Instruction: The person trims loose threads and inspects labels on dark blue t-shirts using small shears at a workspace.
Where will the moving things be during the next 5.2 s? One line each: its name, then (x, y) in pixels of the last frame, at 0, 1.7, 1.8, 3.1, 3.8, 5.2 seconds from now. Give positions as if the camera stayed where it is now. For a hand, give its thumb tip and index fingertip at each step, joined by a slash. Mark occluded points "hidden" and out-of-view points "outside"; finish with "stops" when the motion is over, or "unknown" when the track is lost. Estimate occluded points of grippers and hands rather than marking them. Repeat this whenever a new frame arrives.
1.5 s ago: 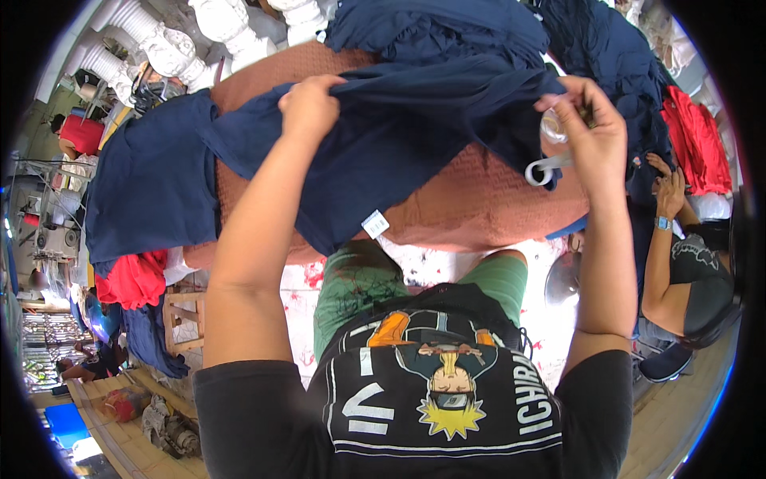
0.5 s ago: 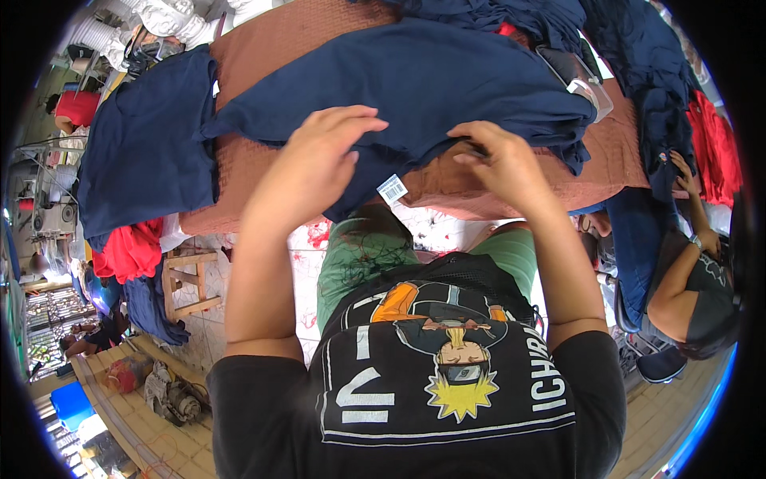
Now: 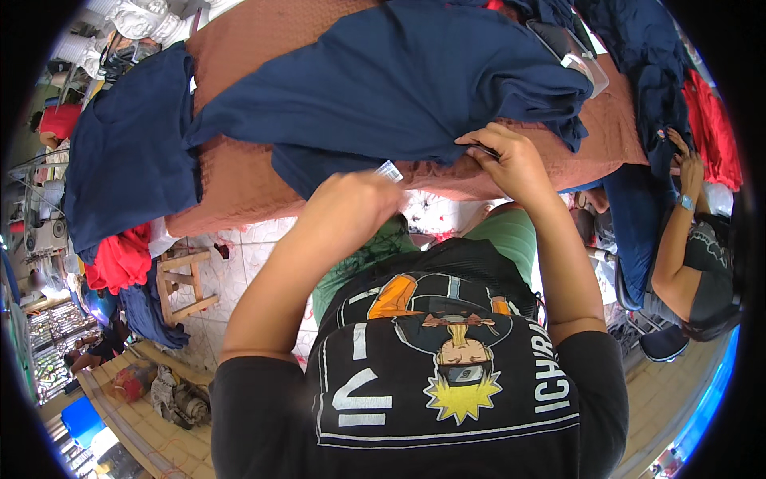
small thread shears: (482, 150) (424, 173) (424, 172) (474, 169) (468, 159) (465, 139)
left hand: (389, 219)/(395, 202) (399, 184)/(397, 174) (399, 184)/(397, 174) (441, 164)/(455, 156) (444, 136)/(435, 140) (436, 148)/(433, 148)
right hand: (473, 152)/(465, 138) (435, 178)/(428, 163) (434, 178)/(427, 164) (455, 174)/(460, 168) (468, 169)/(466, 152) (443, 138)/(446, 132)

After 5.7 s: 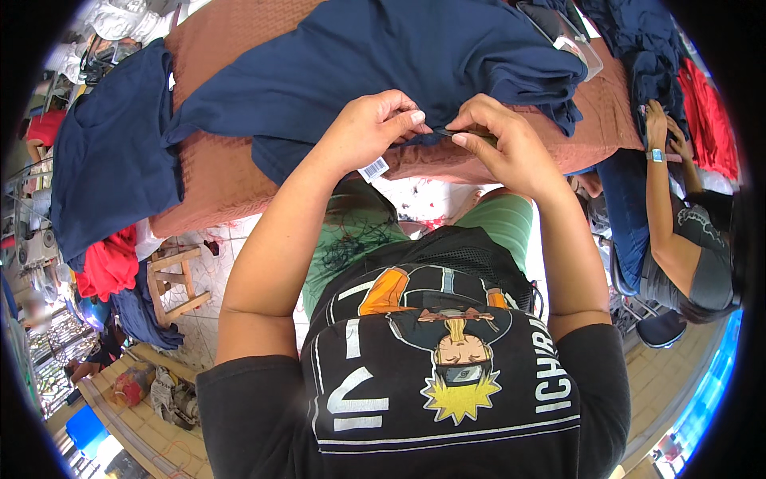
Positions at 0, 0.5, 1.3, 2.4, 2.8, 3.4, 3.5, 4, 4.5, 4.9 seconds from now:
navy t-shirt with barcode label: (371, 66) (369, 65) (378, 50) (362, 70) (362, 70) (337, 105) (327, 106) (355, 34) (344, 7) outside
small thread shears: (461, 134) (449, 137) hidden hidden (617, 155) (694, 169) (652, 130) (487, 55) (604, 24) outside
left hand: (421, 115)/(419, 120) (421, 127)/(419, 127) (426, 110)/(423, 94) (177, 36)/(162, 36) (274, 123)/(267, 103) (33, 190)/(61, 117) unknown
right hand: (457, 139)/(457, 125) (442, 143)/(442, 129) (499, 90)/(493, 62) (588, 426)/(570, 416) (581, 161)/(580, 150) (665, 146)/(655, 131) (687, 68)/(665, 34) (459, 54)/(479, 72) outside unknown

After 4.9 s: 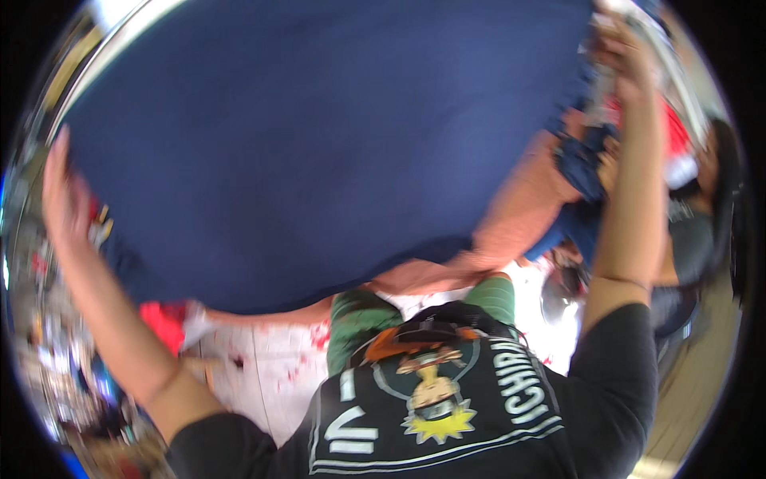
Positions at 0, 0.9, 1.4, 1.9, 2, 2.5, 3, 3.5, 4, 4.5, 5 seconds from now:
navy t-shirt with barcode label: (323, 144) (173, 234) stops
navy t-shirt with barcode label: (429, 59) (429, 59) (429, 59) (430, 60) (429, 54) (388, 151) (378, 165) (332, 108) (360, 100) (380, 152) (394, 190)
small thread shears: (423, 117) (267, 135) (485, 142) (463, 197) (460, 196) (494, 162) (448, 149) hidden hidden hidden hidden
left hand: (64, 138)/(71, 124) (85, 290)/(86, 289) (292, 106)/(293, 102) (400, 68)/(399, 66) (379, 44)/(374, 43) (331, 198)/(331, 201) (380, 206)/(387, 209) (285, 61)/(297, 46) (98, 20)/(109, 29) unknown
right hand: (594, 13)/(585, 10) (260, 162)/(255, 158) (465, 152)/(464, 150) (451, 196)/(447, 197) (451, 195)/(447, 197) (471, 162)/(470, 158) (440, 155)/(442, 150) (355, 65)/(349, 41) outside unknown

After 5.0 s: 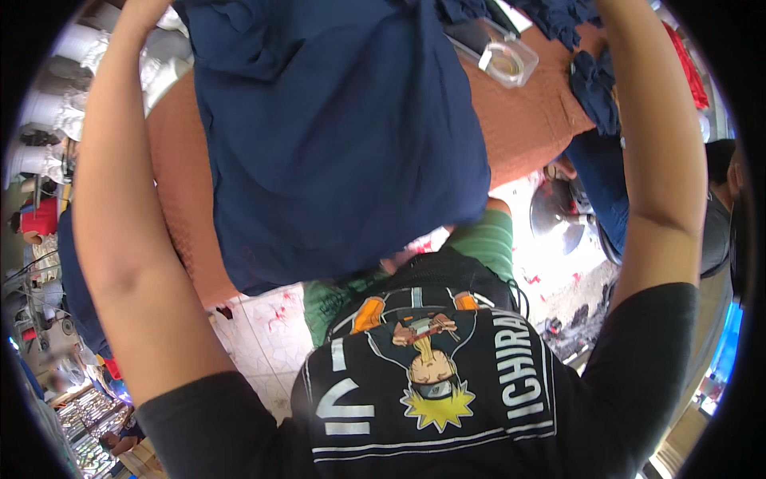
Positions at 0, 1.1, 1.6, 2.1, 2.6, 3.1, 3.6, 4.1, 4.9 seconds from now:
navy t-shirt with barcode label: (341, 138) (345, 128) (344, 136) (342, 139) (312, 137) (325, 158) stops
small thread shears: hidden (534, 125) (466, 181) (491, 139) (429, 176) (463, 189) (446, 175) (414, 192) (401, 193)
left hand: outside (190, 124)/(175, 117) (407, 196)/(405, 188) (203, 151)/(206, 147) (347, 183)/(340, 157) (374, 212)/(375, 215) (368, 216)/(367, 197) (375, 208)/(375, 195) (369, 186)/(366, 181)
right hand: outside (513, 133)/(525, 132) (451, 201)/(453, 170) (478, 140)/(477, 116) (426, 184)/(418, 166) (462, 195)/(457, 184) (439, 185)/(433, 161) (404, 197)/(398, 186) (396, 201)/(390, 186)

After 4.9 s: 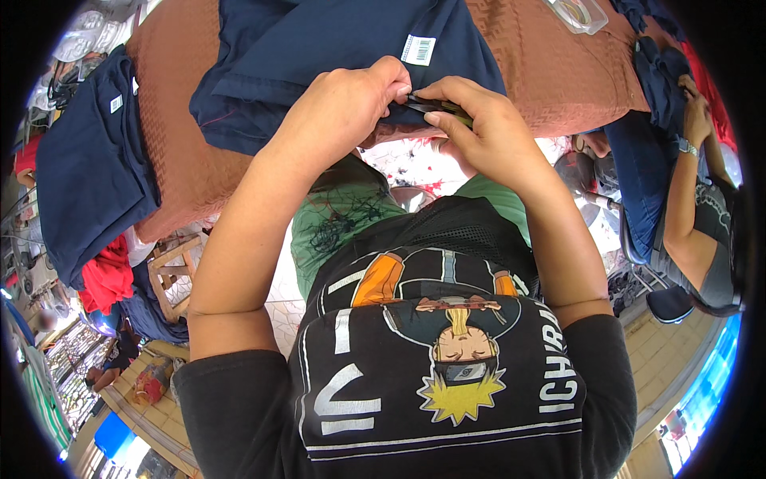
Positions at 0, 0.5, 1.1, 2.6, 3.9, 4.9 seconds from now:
navy t-shirt with barcode label: (345, 50) (342, 50) (342, 54) (340, 56) (381, 12) (353, 13)
small thread shears: (438, 108) (442, 104) (440, 112) (404, 115) (554, 60) (485, 74)
left hand: (397, 92)/(394, 86) (392, 133)/(391, 102) (386, 96)/(378, 92) (380, 141)/(371, 139) (396, 43)/(405, 23) (422, 39)/(414, 45)
right hand: (431, 117)/(426, 98) (430, 114)/(426, 96) (428, 119)/(426, 104) (416, 122)/(405, 101) (528, 55)/(534, 35) (470, 74)/(464, 57)

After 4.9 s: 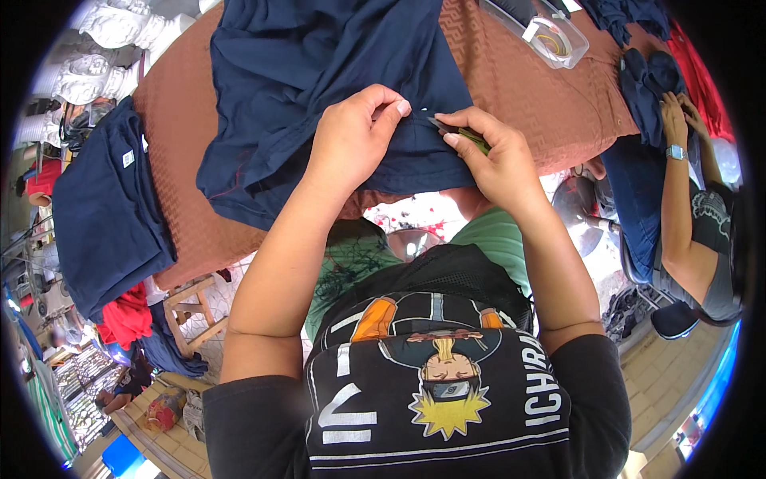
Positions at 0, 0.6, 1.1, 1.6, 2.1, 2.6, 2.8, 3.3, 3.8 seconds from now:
navy t-shirt with barcode label: (335, 84) (332, 90) (328, 86) (342, 77) (331, 82) (324, 86) (253, 148) (325, 95) (349, 96)
small thread shears: (462, 134) (442, 136) (450, 136) (497, 112) (471, 127) (478, 112) (506, 95) (595, 80) (628, 103)
left hand: (400, 105)/(395, 109) (400, 107)/(398, 113) (392, 93)/(395, 100) (386, 142)/(386, 184) (426, 115)/(424, 111) (442, 123)/(435, 103) (217, 286)/(311, 257) (275, 166)/(247, 125) (324, 176)/(327, 162)
right hand: (448, 136)/(442, 119) (441, 139)/(435, 127) (442, 139)/(438, 125) (476, 112)/(476, 96) (460, 130)/(463, 110) (464, 114)/(466, 96) (479, 102)/(482, 80) (561, 62)/(571, 48) (602, 127)/(593, 103)

